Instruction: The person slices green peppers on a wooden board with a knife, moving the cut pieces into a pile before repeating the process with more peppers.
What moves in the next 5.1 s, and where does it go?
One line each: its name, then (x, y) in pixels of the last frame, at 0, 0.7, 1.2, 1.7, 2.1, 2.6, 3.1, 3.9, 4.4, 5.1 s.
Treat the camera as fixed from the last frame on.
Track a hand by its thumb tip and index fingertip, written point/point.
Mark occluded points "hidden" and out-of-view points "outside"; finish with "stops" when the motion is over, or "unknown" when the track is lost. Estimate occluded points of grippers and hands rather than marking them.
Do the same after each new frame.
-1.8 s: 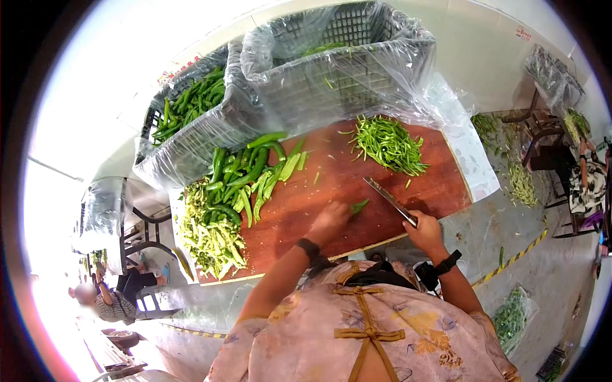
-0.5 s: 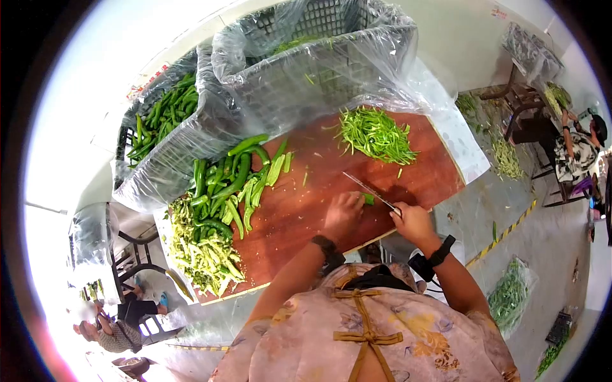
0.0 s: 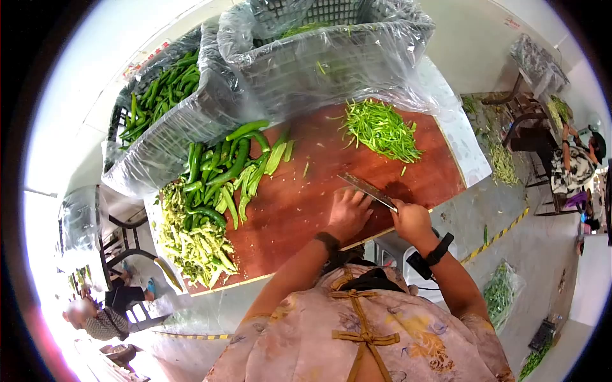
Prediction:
steel cleaver knife: (369, 191) (367, 192) (367, 191) (356, 172) (371, 194) (365, 185) (362, 189) (359, 184) (366, 197) (368, 198)
right hand: (392, 209)/(394, 199) (393, 206)/(396, 201) (393, 205)/(395, 201) (377, 190)/(381, 188) (397, 211)/(399, 206) (386, 200)/(390, 197) (382, 202)/(386, 200) (378, 196)/(383, 195) (392, 213)/(396, 210) (394, 215)/(397, 211)

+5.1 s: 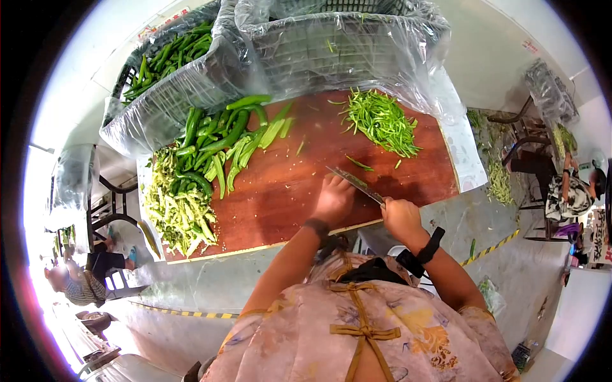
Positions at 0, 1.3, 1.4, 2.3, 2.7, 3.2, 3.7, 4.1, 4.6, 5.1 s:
steel cleaver knife: (359, 184) (349, 164) (350, 179) (356, 179) (350, 180) (350, 181) (344, 158) (350, 183) (347, 165) (347, 181)
left hand: (351, 192)/(355, 185) (346, 191)/(351, 183) (344, 192)/(350, 185) (343, 192)/(351, 182) (342, 195)/(349, 185) (341, 192)/(347, 184) stops
right hand: (382, 205)/(387, 202) (367, 185)/(371, 183) (370, 195)/(374, 190) (375, 196)/(381, 194) (371, 200)/(375, 198) (370, 199)/(377, 197) (360, 178)/(367, 180) (372, 202)/(377, 200) (364, 182)/(371, 183) (371, 199)/(375, 197)

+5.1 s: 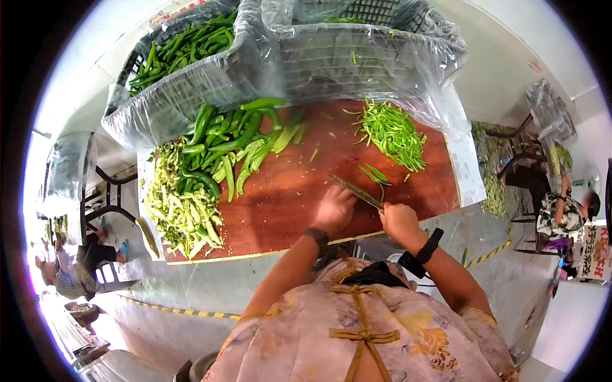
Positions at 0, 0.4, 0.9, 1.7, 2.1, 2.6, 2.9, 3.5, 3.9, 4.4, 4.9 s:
steel cleaver knife: (359, 192) (360, 171) (360, 192) (359, 191) (350, 169) (350, 177) (356, 177) (350, 176) (357, 185) stops
green pepper piece: (356, 188) (356, 188) hidden hidden (351, 186) (350, 179) (352, 178) (347, 177) hidden hidden hidden
right hand: (381, 211)/(385, 209) (379, 193)/(384, 196) (382, 212)/(386, 209) (379, 210)/(385, 208) (369, 190)/(377, 193) (370, 197)/(376, 197) (373, 197)/(380, 200) (368, 199)/(375, 201) (375, 210)/(382, 212) (378, 214)/(384, 219) (380, 212)/(386, 214)

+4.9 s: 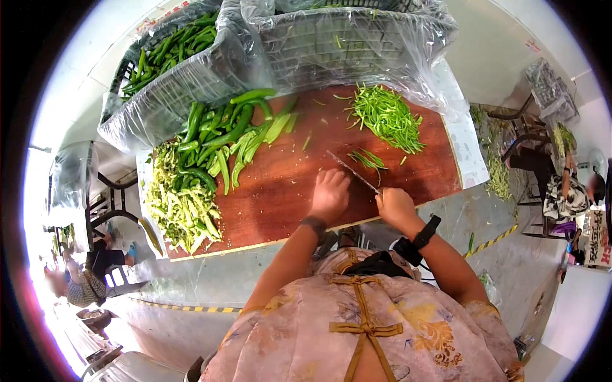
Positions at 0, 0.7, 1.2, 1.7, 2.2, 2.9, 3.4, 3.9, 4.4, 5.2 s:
steel cleaver knife: (355, 173) (360, 180) (338, 161) (368, 198) (369, 158) (394, 116) (397, 183) (396, 184) (396, 183) (371, 185)
small bunch of thin pepper strips: (368, 159) (368, 159) (368, 159) (368, 159) (375, 147) (379, 118) hidden hidden hidden hidden
green pepper piece: (276, 128) (276, 128) (276, 128) (276, 128) (276, 128) (276, 128) (281, 123) (313, 146) (348, 182) (335, 177)
long green pepper slice: (288, 107) (288, 107) (288, 107) (288, 107) (288, 107) (288, 107) (288, 107) (306, 113) stops
short green pepper slice: (291, 122) (291, 122) (291, 122) (291, 122) (291, 122) (291, 122) (291, 122) (304, 123) stops
left hand: (343, 188)/(349, 178) (344, 188)/(347, 179) (346, 187)/(347, 184) (333, 184)/(337, 174) (306, 190)/(313, 182) (305, 173)/(308, 167) (282, 135)/(275, 115) (304, 150)/(300, 126) (338, 175)/(340, 154) (356, 204)/(358, 182)
right hand: (377, 196)/(383, 198) (380, 203)/(386, 202) (359, 185)/(367, 189) (390, 220)/(393, 203) (388, 179)/(392, 161) (406, 140)/(413, 149) (408, 204)/(411, 201) (405, 203)/(409, 200) (406, 202)/(410, 197) (389, 203)/(395, 198)

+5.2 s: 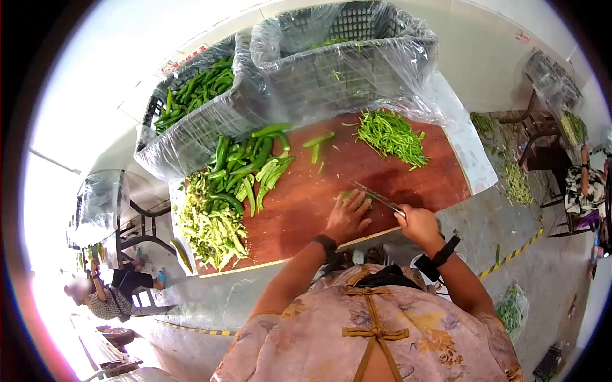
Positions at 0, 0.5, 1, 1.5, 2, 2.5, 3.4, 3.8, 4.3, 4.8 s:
steel cleaver knife: (380, 199) (371, 200) (362, 194) (368, 198) (350, 181) (376, 202) (365, 198) (365, 196) (352, 183) (370, 200)
right hand: (398, 213)/(404, 208) (392, 214)/(399, 209) (387, 210)/(390, 206) (392, 213)/(394, 209) (376, 195)/(378, 193) (400, 217)/(402, 212) (388, 213)/(390, 210) (388, 210)/(388, 205) (376, 199)/(379, 198) (394, 216)/(396, 213)

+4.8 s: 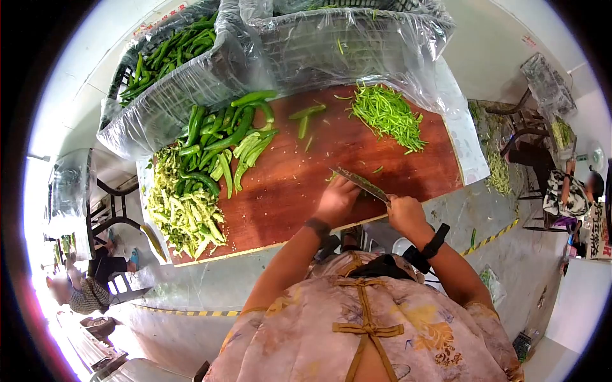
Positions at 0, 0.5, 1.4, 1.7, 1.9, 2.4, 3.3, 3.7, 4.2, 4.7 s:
steel cleaver knife: (363, 184) (350, 167) (352, 169) (359, 183) (353, 178) (356, 182) (354, 175) (355, 185) (344, 158) (357, 183)
right hand: (389, 203)/(390, 199) (372, 185)/(373, 180) (373, 187)/(375, 184) (384, 205)/(386, 201) (376, 199)/(378, 197) (380, 204)/(381, 199) (374, 193)/(377, 188) (379, 207)/(383, 206) (364, 178)/(369, 178) (381, 205)/(384, 202)

